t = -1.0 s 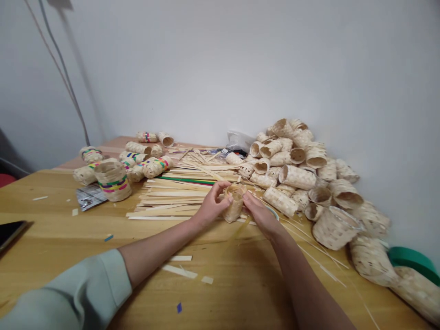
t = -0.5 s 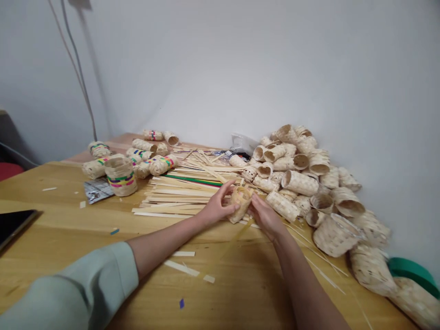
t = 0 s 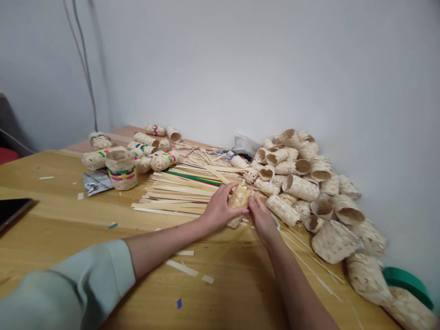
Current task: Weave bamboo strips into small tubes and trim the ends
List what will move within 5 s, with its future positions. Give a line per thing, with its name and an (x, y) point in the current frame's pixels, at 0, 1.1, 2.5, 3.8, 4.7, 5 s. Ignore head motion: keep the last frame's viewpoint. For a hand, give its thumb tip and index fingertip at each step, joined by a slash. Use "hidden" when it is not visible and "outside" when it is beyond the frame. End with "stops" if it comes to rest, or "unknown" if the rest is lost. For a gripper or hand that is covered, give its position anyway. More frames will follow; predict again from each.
plain woven bamboo tube: (239, 202) (233, 206) (232, 209) stops
left hand: (247, 209)/(239, 184) (241, 193)/(236, 183) (242, 194)/(238, 186) (240, 196)/(236, 187) (240, 202)/(238, 189) (238, 197)/(236, 185)
right hand: (251, 195)/(247, 185) (244, 199)/(246, 193) (247, 201)/(246, 205) (242, 202)/(242, 201) (241, 206)/(241, 208) (263, 192)/(262, 185)

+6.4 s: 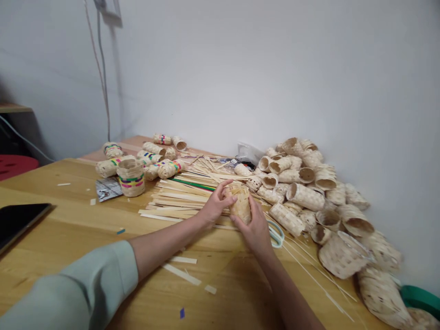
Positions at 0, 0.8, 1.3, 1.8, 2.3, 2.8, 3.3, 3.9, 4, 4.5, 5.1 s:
plain woven bamboo tube: (239, 204) (246, 201) (241, 206) (239, 209) (241, 208) (238, 211) (243, 205) (244, 207) (246, 209) (228, 217) (229, 222)
left hand: (239, 198)/(234, 180) (247, 214)/(244, 188) (241, 195)/(240, 191) (241, 195)/(239, 193) (245, 200)/(242, 191) (245, 204)/(241, 191) (247, 211)/(243, 189) (248, 216)/(243, 198) (245, 209)/(244, 196) (229, 225)/(231, 205) (229, 237)/(236, 213)
right hand: (234, 214)/(247, 194) (241, 212)/(253, 192) (237, 214)/(243, 197) (236, 215)/(241, 198) (237, 213)/(240, 198) (241, 210)/(240, 198) (247, 206)/(246, 198) (249, 205)/(246, 201) (253, 203)/(248, 200) (236, 212)/(230, 207) (261, 172)/(258, 174)

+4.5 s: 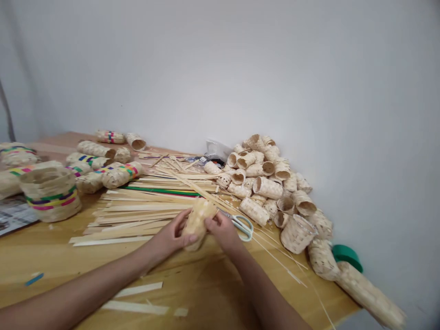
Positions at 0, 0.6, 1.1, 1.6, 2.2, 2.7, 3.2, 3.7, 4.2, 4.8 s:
plain woven bamboo tube: (198, 224) (200, 229) (203, 231) (200, 234) (215, 258) (215, 258) (238, 260) (223, 218) (207, 214) (210, 216)
pale bamboo strip: hidden hidden hidden (212, 181) (226, 202) (225, 224) (269, 247) (259, 254) (209, 221) (211, 223)
left hand: (199, 233)/(202, 209) (199, 247)/(207, 217) (199, 254)/(207, 220) (201, 226)/(197, 195) (198, 199)/(193, 205) (219, 218)/(212, 224) (244, 287)/(240, 245) (221, 237)/(223, 201) (213, 230)/(205, 205) (215, 234)/(207, 205)
right hand: (206, 217)/(201, 212) (231, 169)/(228, 171) (231, 160)/(229, 161) (229, 176)/(226, 175) (251, 203)/(252, 207) (235, 218)/(228, 203) (278, 215)/(280, 210) (262, 224)/(256, 224) (205, 222)/(209, 200) (207, 225)/(213, 201)

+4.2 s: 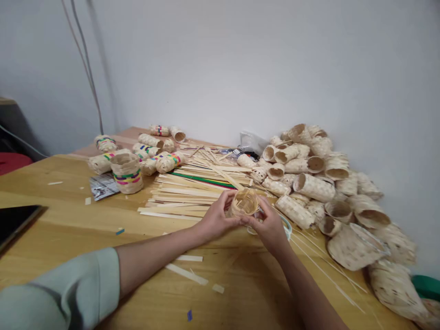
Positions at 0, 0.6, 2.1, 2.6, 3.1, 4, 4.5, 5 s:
plain woven bamboo tube: (243, 206) (247, 209) (234, 196) (235, 203) (236, 211) (225, 212) stops
woven tube with colored bands: (127, 173) (127, 173) (127, 173) (127, 173) (173, 180) (205, 206) (204, 207) (204, 203)
left hand: (250, 223)/(241, 197) (252, 228)/(243, 198) (226, 186)/(245, 191) (154, 165)/(146, 139) (166, 170)/(173, 170) (194, 193)/(211, 197) stops

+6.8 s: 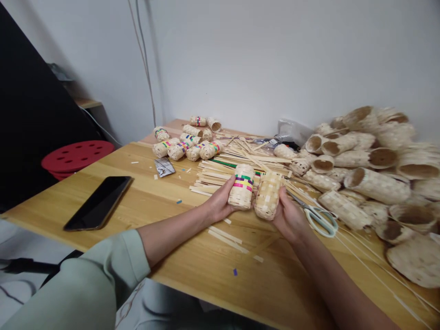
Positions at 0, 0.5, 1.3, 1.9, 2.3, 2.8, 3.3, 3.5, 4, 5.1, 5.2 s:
plain woven bamboo tube: (268, 194) (268, 195) (270, 195) (269, 196) (277, 194) (279, 193) (283, 191) (280, 191) (274, 193) (280, 187) (281, 187)
left hand: (238, 176)/(251, 182) (242, 181)/(244, 175) (246, 186)/(239, 174) (247, 187)/(240, 177) (244, 182)/(245, 179) (234, 175)/(246, 179) (236, 177)/(243, 172) (240, 180)/(237, 169) (234, 171)/(246, 173) (229, 172)/(245, 175) (230, 172)/(246, 175)
right hand: (279, 185)/(267, 180) (278, 185)/(268, 180) (279, 186)/(267, 180) (278, 186)/(267, 179) (289, 184)/(271, 178) (290, 185)/(270, 179) (299, 184)/(279, 178) (291, 183)/(276, 178) (285, 186)/(268, 180) (290, 183)/(279, 175) (291, 182)/(279, 176)

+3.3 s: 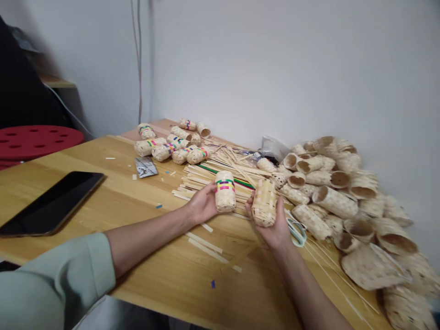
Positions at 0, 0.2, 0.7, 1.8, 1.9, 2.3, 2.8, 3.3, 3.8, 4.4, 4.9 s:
plain woven bamboo tube: (264, 202) (261, 201) (256, 203) (262, 197) (262, 197) (269, 195) (272, 192) (235, 217) (234, 219) (240, 207) (240, 208)
woven tube with colored bands: (225, 192) (229, 191) (228, 192) (226, 191) (225, 191) (233, 201) (228, 186) (211, 168) (215, 171) (216, 175) (216, 175)
left hand: (223, 185)/(229, 180) (226, 188)/(224, 177) (221, 179)/(232, 182) (216, 179)/(231, 184) (217, 179)/(232, 184) (236, 196)/(224, 177) (233, 194)/(218, 164) (203, 162)/(213, 163) (218, 173)/(208, 154) (239, 206)/(240, 189) (237, 204)/(240, 190)
right hand: (278, 196)/(261, 189) (271, 194)/(259, 188) (266, 197)/(251, 190) (270, 195)/(262, 187) (271, 194)/(261, 187) (278, 193)/(267, 188) (281, 194)/(273, 187) (226, 229)/(228, 208) (225, 231)/(226, 216) (234, 214)/(237, 203) (254, 201)/(251, 195)

